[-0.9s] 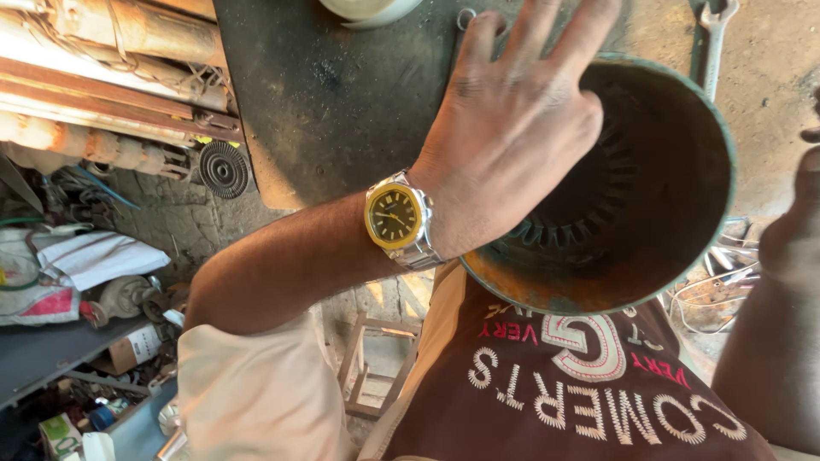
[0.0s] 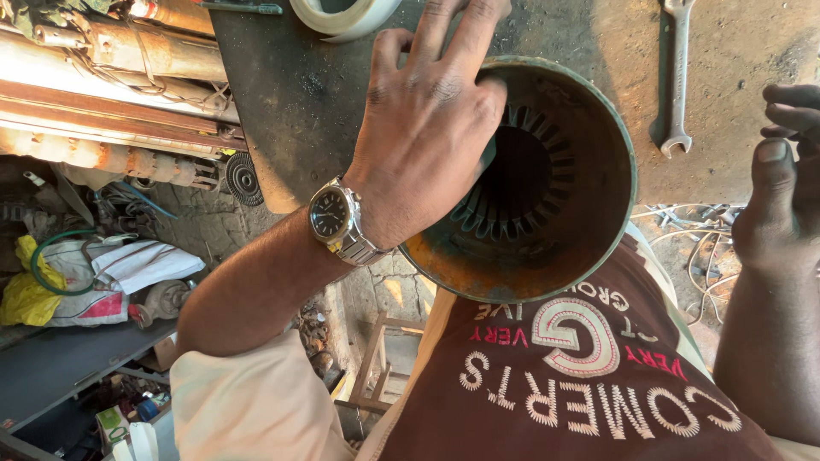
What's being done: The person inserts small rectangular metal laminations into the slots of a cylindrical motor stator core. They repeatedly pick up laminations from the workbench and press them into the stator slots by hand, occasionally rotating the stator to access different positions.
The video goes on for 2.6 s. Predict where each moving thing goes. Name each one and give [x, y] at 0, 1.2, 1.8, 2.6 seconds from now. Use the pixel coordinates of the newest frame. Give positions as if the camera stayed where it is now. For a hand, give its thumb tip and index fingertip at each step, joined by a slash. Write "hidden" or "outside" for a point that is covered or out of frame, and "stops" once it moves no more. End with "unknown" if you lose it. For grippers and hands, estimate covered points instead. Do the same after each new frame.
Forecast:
left hand: [468, 109]/[466, 119] [448, 124]/[445, 123] [458, 140]/[451, 121] [452, 131]/[458, 117]
right hand: [770, 144]/[773, 112] [770, 153]/[766, 120] stops

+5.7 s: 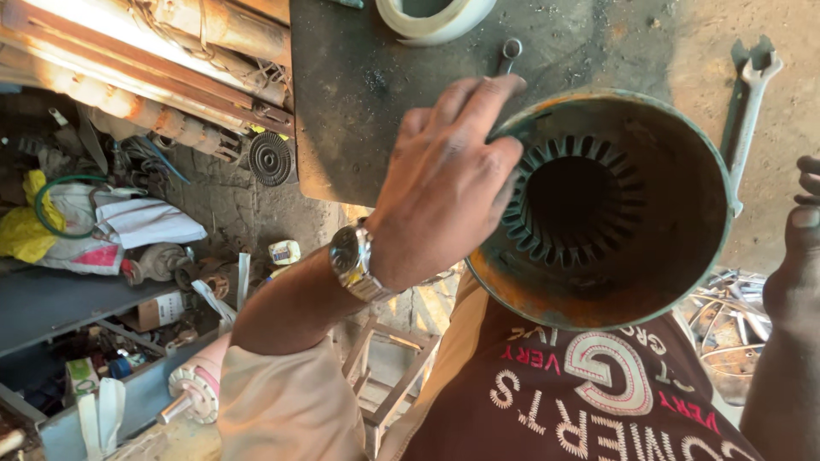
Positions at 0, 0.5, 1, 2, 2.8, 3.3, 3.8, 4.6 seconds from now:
rusty cylindrical motor stator: [597, 209] [602, 210] [604, 212] [575, 219] [581, 207] [592, 207] [603, 227] [598, 215]
left hand: [501, 165]/[494, 165] [490, 184]/[527, 163] [493, 188]/[535, 162] [499, 217]/[494, 215] [516, 205]/[530, 193] [520, 226]/[517, 219] [536, 257]/[537, 248] [539, 245]/[549, 228]

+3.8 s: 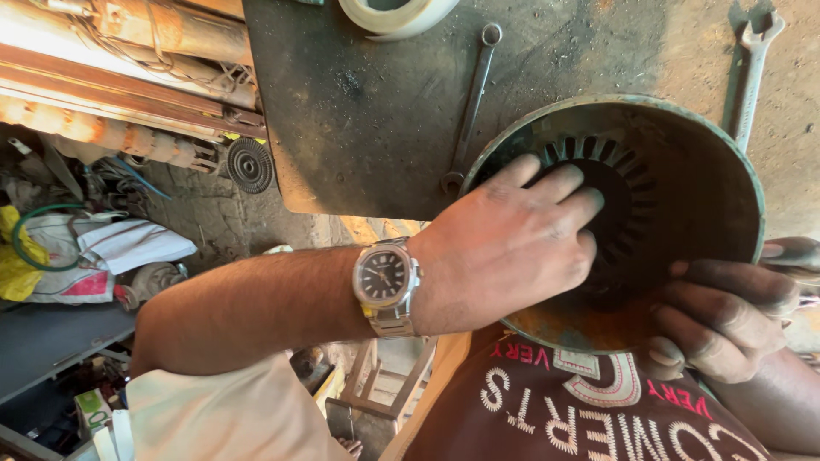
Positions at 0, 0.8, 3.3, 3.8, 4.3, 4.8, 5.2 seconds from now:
rusty cylindrical motor stator: [610, 224] [605, 214] [614, 246] stops
left hand: [546, 269]/[546, 258] [547, 253]/[555, 232] [427, 195]/[400, 208] [442, 273]/[426, 205] [476, 277]/[464, 241] [568, 204]/[570, 202] [527, 206]/[523, 203]

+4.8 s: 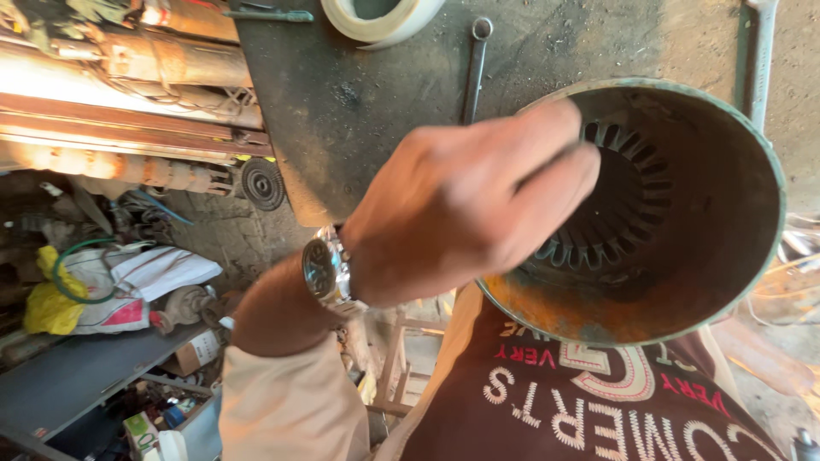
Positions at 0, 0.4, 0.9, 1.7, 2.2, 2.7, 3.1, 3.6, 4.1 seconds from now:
left hand: [560, 184]/[561, 182] [522, 192]/[518, 189] [509, 208]/[497, 216] [541, 213]/[534, 215] [552, 234]/[549, 232] [555, 246]/[554, 243] [573, 257]/[566, 247] [611, 215]/[607, 209] [582, 171]/[543, 180]
right hand: [704, 343]/[717, 327] [676, 350]/[685, 335] [655, 330]/[668, 288] [648, 329]/[667, 275] [649, 333]/[664, 291] [654, 329]/[666, 289] [656, 334]/[667, 294] [694, 334]/[717, 314] [722, 327]/[730, 313]

